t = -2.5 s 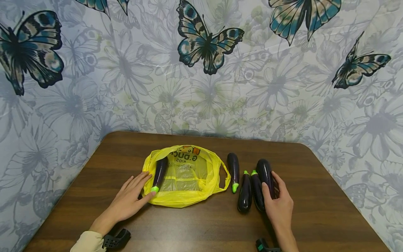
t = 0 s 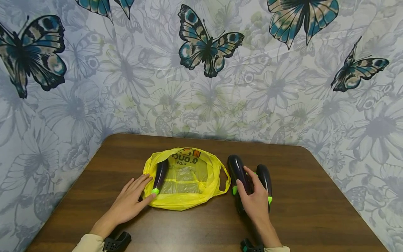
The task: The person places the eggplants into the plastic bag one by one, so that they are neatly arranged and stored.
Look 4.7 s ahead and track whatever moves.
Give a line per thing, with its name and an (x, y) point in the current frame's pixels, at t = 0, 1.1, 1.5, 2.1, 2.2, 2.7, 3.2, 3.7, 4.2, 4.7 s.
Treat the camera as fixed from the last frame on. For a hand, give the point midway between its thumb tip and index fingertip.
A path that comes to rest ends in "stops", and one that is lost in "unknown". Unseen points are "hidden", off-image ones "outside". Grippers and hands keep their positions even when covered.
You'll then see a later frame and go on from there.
dark purple eggplant with green stem: (239, 175) (222, 174) (216, 174) (208, 176) (207, 176) (201, 177) (194, 178) (189, 176) (184, 176) (182, 173)
right hand: (241, 176) (222, 175) (216, 176) (208, 177) (207, 178) (200, 179) (194, 178) (189, 176) (184, 175) (182, 172)

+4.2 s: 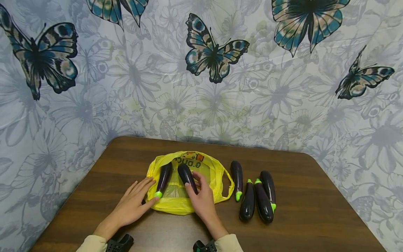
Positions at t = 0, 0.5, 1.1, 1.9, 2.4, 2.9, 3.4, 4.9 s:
dark purple eggplant with green stem: (188, 180) (185, 177) (181, 181) (180, 184) (178, 185) (172, 185) stops
right hand: (188, 178) (185, 175) (181, 182) (184, 183) (182, 186) (180, 188) (174, 190) (176, 189)

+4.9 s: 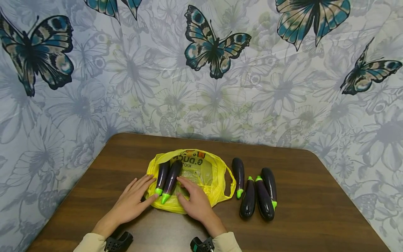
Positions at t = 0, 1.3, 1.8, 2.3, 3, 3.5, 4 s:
right hand: (176, 187) (178, 185) (181, 185) (185, 187) (192, 190) (199, 191) (208, 191)

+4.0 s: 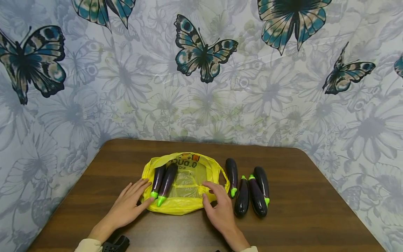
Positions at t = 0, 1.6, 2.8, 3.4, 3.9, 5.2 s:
right hand: (202, 191) (228, 183) (243, 182) (252, 181) (258, 181) (273, 182)

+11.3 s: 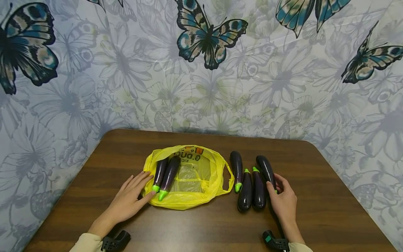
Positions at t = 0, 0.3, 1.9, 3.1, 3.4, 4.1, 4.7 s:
dark purple eggplant with green stem: (267, 173) (268, 172) (263, 170) (252, 170) (248, 170) (242, 171) (236, 172)
right hand: (273, 179) (274, 178) (269, 177) (258, 178) (254, 178) (248, 179) (242, 181)

